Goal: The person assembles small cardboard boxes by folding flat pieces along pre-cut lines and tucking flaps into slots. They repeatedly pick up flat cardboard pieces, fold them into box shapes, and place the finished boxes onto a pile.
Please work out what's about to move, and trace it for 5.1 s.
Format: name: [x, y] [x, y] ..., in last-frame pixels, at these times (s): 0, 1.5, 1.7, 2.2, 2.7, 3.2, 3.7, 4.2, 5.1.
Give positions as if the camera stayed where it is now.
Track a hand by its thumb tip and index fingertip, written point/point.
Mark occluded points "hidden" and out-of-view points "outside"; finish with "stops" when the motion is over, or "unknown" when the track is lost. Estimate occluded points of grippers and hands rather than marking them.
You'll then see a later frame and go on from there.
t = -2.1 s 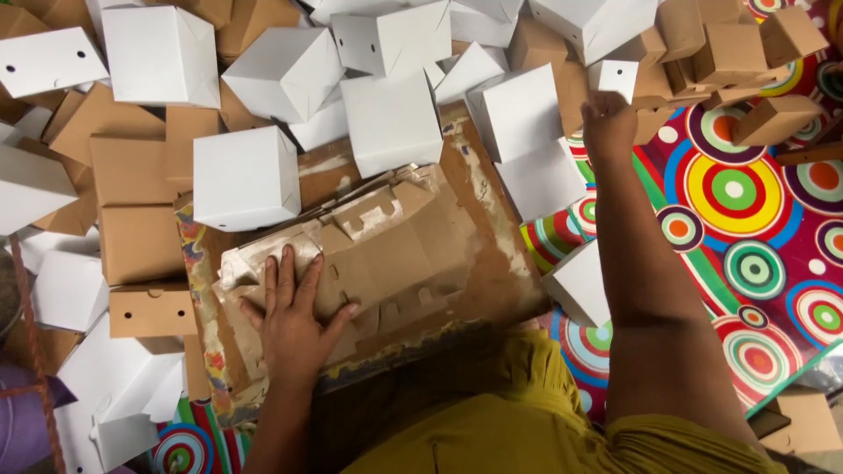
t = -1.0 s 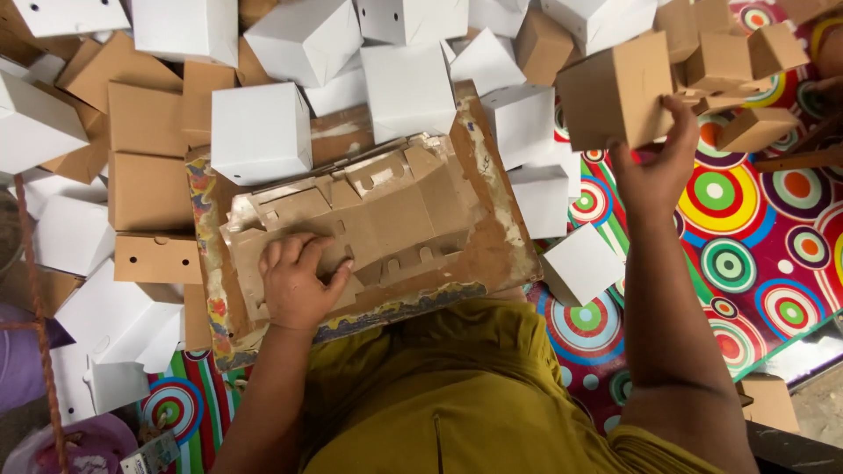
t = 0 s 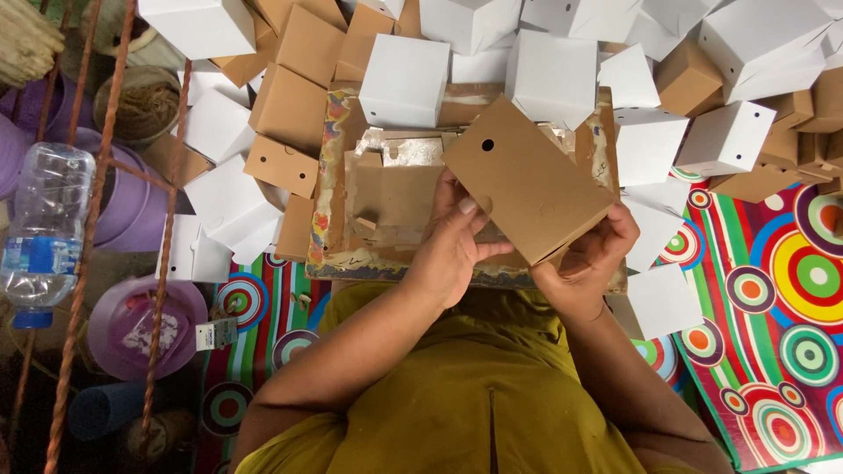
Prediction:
brown cardboard box with hinged lid and round hole: [529, 180] [525, 198] [506, 227] [479, 271] [477, 252] [487, 249] [484, 260] [482, 266] [483, 276]
left hand: [476, 202]/[470, 160] [404, 192]/[373, 131] [382, 161]/[354, 96] [463, 250]/[487, 169] [471, 223]/[488, 178] [485, 226]/[501, 175] [472, 186]/[480, 175] [467, 194]/[481, 184] [486, 213]/[484, 204]
right hand: [526, 255]/[607, 210] [670, 218]/[658, 162] [636, 233]/[645, 165] [611, 256]/[598, 179] [566, 237]/[593, 159] [540, 189]/[539, 186] [578, 168]/[589, 159] [546, 191]/[549, 184] [555, 211]/[551, 198]

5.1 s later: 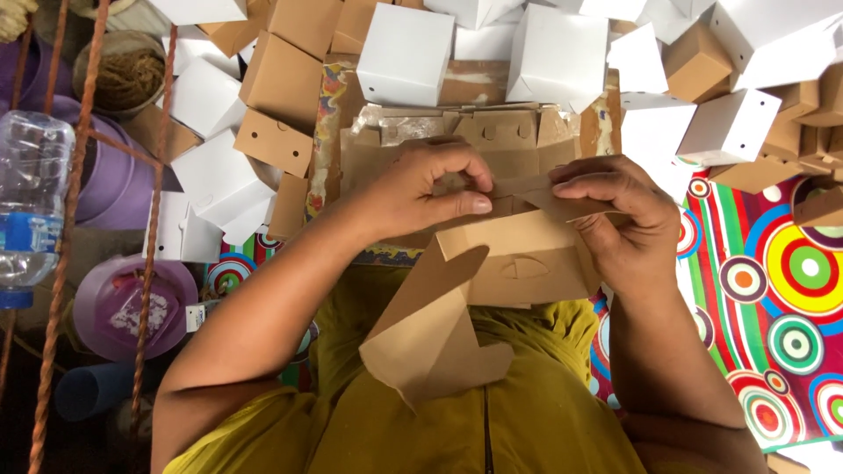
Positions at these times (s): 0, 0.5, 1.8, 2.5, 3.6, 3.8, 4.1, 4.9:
brown cardboard box with hinged lid and round hole: [485, 270] [480, 264] [447, 285] [528, 244] [538, 206] [467, 171] [543, 203] [541, 296]
left hand: [490, 205]/[487, 195] [497, 211]/[497, 193] [432, 193]/[436, 147] [348, 168]/[292, 123] [348, 171]/[361, 141] [354, 186]/[343, 150] [417, 224]/[418, 187] [471, 241]/[488, 230]
right hand: [563, 205]/[558, 190] [561, 207]/[558, 193] [584, 61]/[543, 69] [550, 196]/[560, 131] [749, 230]/[785, 214] [781, 224]/[773, 195] [526, 223]/[546, 186] [548, 264]/[540, 264]

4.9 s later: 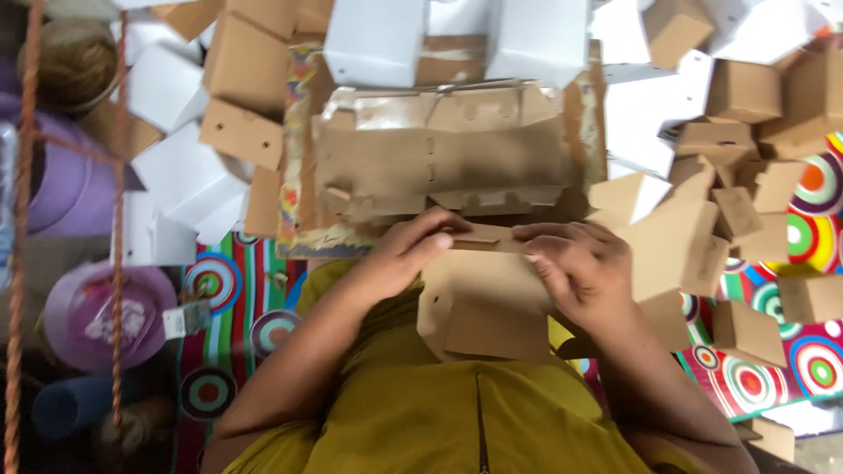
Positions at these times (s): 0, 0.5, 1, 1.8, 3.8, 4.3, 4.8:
brown cardboard box with hinged lid and round hole: [527, 283] [567, 284] [522, 256] [473, 147] hidden [819, 303] [791, 309]
stack of flat brown cardboard blanks: [441, 151] [441, 151] [441, 151] [441, 151] [478, 181] [472, 185] [465, 184]
left hand: [453, 230]/[471, 217] [455, 241]/[461, 235] [398, 165]/[403, 195] [396, 192]/[412, 182] [461, 185]/[435, 139] [454, 177]/[427, 140] [444, 177]/[433, 134]
right hand: [533, 251]/[525, 250] [530, 256]/[520, 255] [616, 193]/[623, 193] [501, 307]/[518, 220] unknown

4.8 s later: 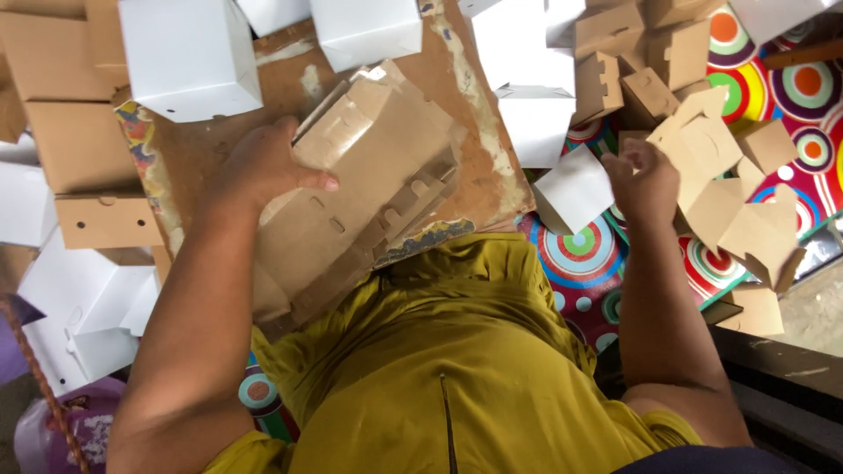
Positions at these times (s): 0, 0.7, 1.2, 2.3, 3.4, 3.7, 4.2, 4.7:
stack of flat brown cardboard blanks: [353, 191] [316, 186] [316, 186] [316, 186] [335, 222] [380, 235] [536, 99] outside
brown cardboard box with round hole: outside outside outside [538, 93] hidden hidden hidden hidden
left hand: [334, 189]/[307, 145] [493, 322]/[537, 302] unknown
right hand: [608, 153]/[627, 142] [600, 51]/outside [639, 7]/[668, 5] [587, 115]/[589, 78] [401, 188]/[402, 155] [444, 185]/[441, 150] [530, 184]/[535, 165] [842, 191]/[842, 190]

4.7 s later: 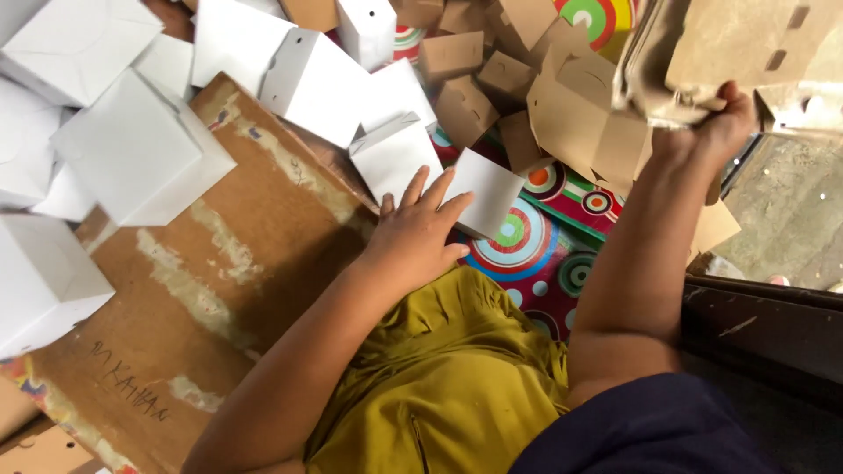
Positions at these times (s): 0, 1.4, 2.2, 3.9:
brown cardboard box with hinged lid and round hole: [595, 116] [480, 61] [202, 339] [163, 371]
stack of flat brown cardboard blanks: [738, 59] [673, 113] stops
brown cardboard box with round hole: hidden hidden [343, 40] outside
left hand: [461, 250]/[464, 201] outside/[155, 446] [243, 394]/[166, 343] unknown
right hand: [719, 90]/[720, 87] [512, 140]/[511, 151] [275, 322]/[234, 260] outside

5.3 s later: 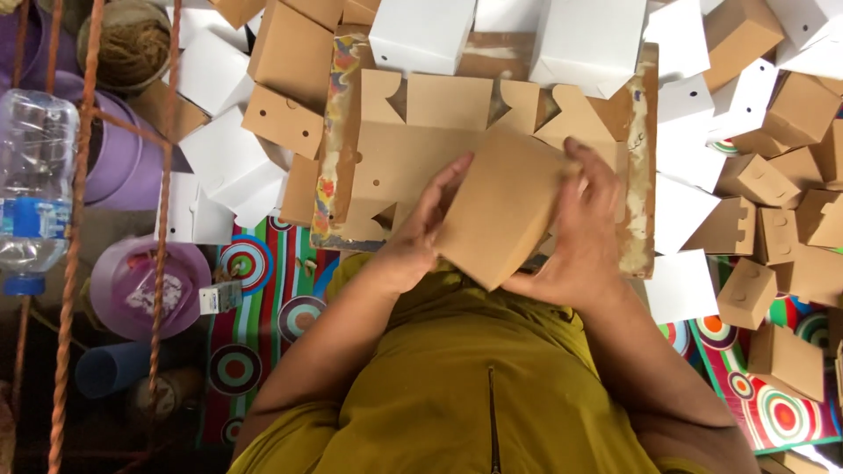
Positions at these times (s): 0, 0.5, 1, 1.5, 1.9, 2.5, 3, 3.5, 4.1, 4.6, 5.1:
brown cardboard box with round hole: [504, 208] [500, 245] [546, 269] [520, 251] [507, 243] [542, 215] [513, 203] [526, 195] [521, 182] [524, 298] [564, 227]
left hand: [442, 259]/[466, 158] [460, 314]/[469, 157] [494, 352]/[518, 274] [512, 284]/[475, 156] [448, 229]/[474, 191] [456, 225]/[488, 192] [452, 208]/[470, 193] [460, 207]/[454, 161] [537, 247]/[505, 217] [503, 220]/[479, 222] [459, 216]/[463, 219]
right hand: [485, 285]/[553, 178] [590, 261]/[605, 158] [516, 308]/[580, 157] [492, 287]/[527, 226] [507, 288]/[548, 269] [512, 281]/[642, 163] [503, 274]/[532, 212] [484, 275]/[586, 166] [544, 165]/[567, 85] [497, 205]/[542, 201] unknown

